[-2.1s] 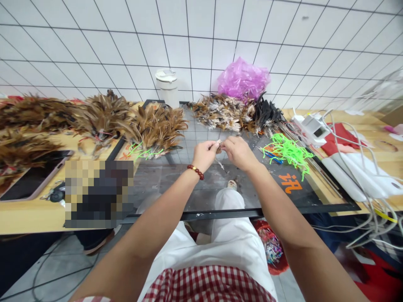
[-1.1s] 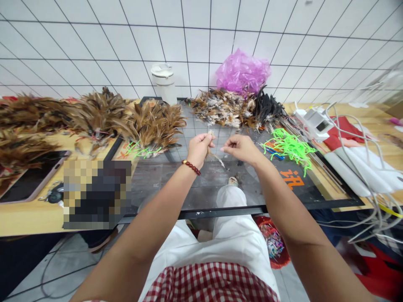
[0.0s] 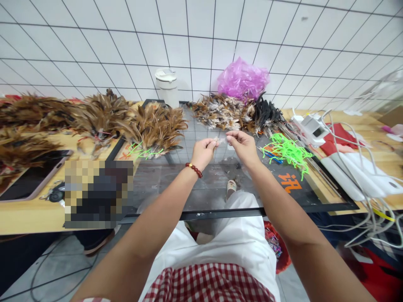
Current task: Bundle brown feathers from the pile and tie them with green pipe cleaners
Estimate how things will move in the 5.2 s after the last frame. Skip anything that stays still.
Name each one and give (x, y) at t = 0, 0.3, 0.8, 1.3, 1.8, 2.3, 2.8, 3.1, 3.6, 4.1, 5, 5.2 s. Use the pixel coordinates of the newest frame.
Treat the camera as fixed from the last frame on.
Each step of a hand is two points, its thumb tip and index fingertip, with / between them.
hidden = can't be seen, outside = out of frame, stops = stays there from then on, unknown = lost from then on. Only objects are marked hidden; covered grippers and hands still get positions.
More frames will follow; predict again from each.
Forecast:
small brown feather bundle: (217, 145) (217, 147) (217, 150) (220, 151) (221, 149) (219, 151) (219, 158) (215, 148) (219, 147) (191, 145) (175, 194) (177, 196)
left hand: (216, 142)/(219, 145) (218, 141)/(220, 145) (224, 142)/(222, 151) (226, 144)/(222, 152) (226, 142)/(224, 151) (223, 138)/(221, 148) (229, 143)/(225, 151) (221, 138)/(219, 143) (223, 137)/(224, 135) (197, 138)/(198, 139) (178, 181)/(181, 183) (180, 186)/(183, 188)
right hand: (226, 138)/(225, 136) (223, 140)/(225, 142) (221, 142)/(224, 143) (223, 142)/(220, 140) (227, 135)/(224, 139) (224, 142)/(217, 134) (227, 137)/(227, 142) (262, 123)/(255, 130) (230, 135)/(227, 138) (213, 149)/(209, 143) (198, 155)/(209, 140) (178, 150)/(189, 136)

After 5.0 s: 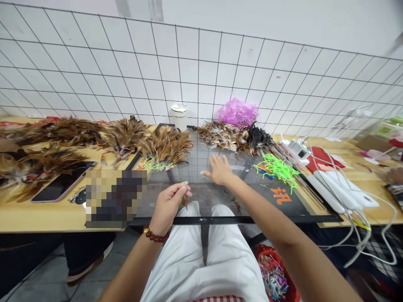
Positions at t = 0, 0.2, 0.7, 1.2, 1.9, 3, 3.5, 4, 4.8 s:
small brown feather bundle: (184, 197) (185, 200) (188, 201) (187, 203) (185, 201) (201, 178) (206, 160) (209, 162) (204, 159)
left hand: (188, 186)/(190, 189) (188, 191)/(190, 194) (189, 195)/(191, 198) (187, 195)/(190, 196) (186, 198)/(190, 200) (208, 168)/(207, 173) (205, 150)/(206, 151) (211, 152)/(211, 154) (204, 149)/(204, 151)
right hand: (202, 169)/(211, 157) (186, 163)/(195, 154) (216, 169)/(228, 158) (237, 184)/(244, 170) (219, 169)/(224, 158) (274, 171)/(272, 164) unknown

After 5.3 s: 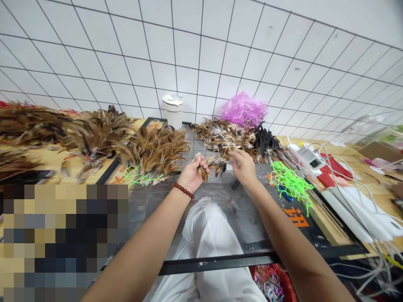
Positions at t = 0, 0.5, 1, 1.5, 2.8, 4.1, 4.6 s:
small brown feather bundle: (202, 170) (201, 172) (199, 172) (202, 173) (212, 175) stops
loose tuft of brown and white feathers: (219, 163) (225, 166) (222, 170) (231, 172) hidden hidden hidden
left hand: (201, 157)/(202, 159) (199, 158)/(199, 159) (197, 157)/(196, 159) (202, 157)/(202, 161) (214, 163)/(213, 166) (217, 164)/(215, 167) (218, 166)/(217, 168)
right hand: (230, 160)/(225, 154) (226, 178)/(217, 180) (214, 158)/(212, 157) (240, 167)/(233, 166) (224, 166)/(225, 170) (217, 174)/(217, 173) (219, 174)/(214, 170)

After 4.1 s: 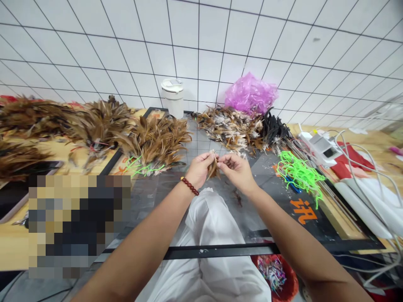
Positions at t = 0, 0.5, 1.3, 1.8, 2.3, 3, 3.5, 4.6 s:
left hand: (218, 154)/(217, 157) (220, 155)/(219, 157) (228, 161)/(225, 168) (228, 160)/(224, 168) (217, 152)/(216, 157) (223, 157)/(222, 158) (225, 158)/(222, 166) (225, 158)/(223, 166)
right hand: (218, 164)/(219, 162) (221, 164)/(216, 159) (228, 156)/(225, 154) (225, 158)/(226, 160) (228, 163)/(229, 165) (219, 160)/(222, 166) (224, 158)/(224, 161) (226, 163)/(220, 150)

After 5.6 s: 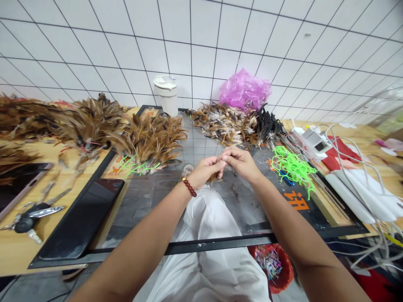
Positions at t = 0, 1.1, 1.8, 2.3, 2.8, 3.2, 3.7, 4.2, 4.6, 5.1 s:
small brown feather bundle: (216, 173) (211, 171) (209, 171) (217, 168) (215, 165) (211, 169) (216, 164) (221, 168) (212, 168) (210, 173)
green pipe cleaner: hidden (292, 135) (226, 163) (223, 161) (220, 159) (218, 157) (220, 159) (223, 161) (217, 155) (212, 155)
left hand: (228, 163)/(225, 168) (217, 154)/(216, 159) (219, 156)/(218, 161) (218, 168)/(221, 172) (219, 160)/(220, 165) (218, 156)/(218, 161) (221, 161)/(219, 169) (227, 168)/(224, 178) (219, 157)/(219, 160) (216, 156)/(212, 157)
right hand: (221, 157)/(221, 162) (297, 133)/(295, 131) (231, 154)/(225, 154) (225, 166)/(216, 168) (226, 161)/(221, 164) (225, 166)/(220, 168) (224, 161)/(215, 162) (223, 157)/(219, 161) (221, 157)/(217, 144) (220, 158)/(219, 159)

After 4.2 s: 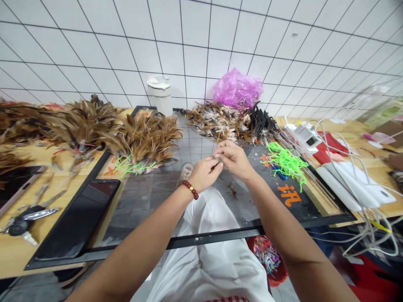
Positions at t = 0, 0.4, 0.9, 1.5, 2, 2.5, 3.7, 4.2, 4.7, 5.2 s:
small brown feather bundle: (215, 164) (207, 164) (206, 170) (205, 166) (210, 168) (213, 167) (205, 162) (205, 162) (205, 157) (204, 156)
green pipe cleaner: (217, 158) (211, 151) (207, 152) (209, 153) (216, 157) (215, 150) (205, 152) (204, 150) (210, 154) (209, 154)
left hand: (221, 164)/(219, 174) (213, 154)/(214, 157) (211, 153)/(207, 154) (209, 151)/(210, 153) (216, 162)/(213, 166) (217, 160)/(214, 167) (214, 155)/(213, 156) (212, 155)/(212, 155) (209, 157)/(210, 158) (208, 153)/(208, 153)
right hand: (218, 154)/(214, 157) (215, 153)/(212, 141) (214, 154)/(214, 156) (214, 153)/(216, 157) (217, 153)/(216, 153) (217, 151)/(218, 149) (216, 158)/(212, 157) (216, 158)/(211, 157) (214, 156)/(216, 158) (211, 156)/(211, 155)

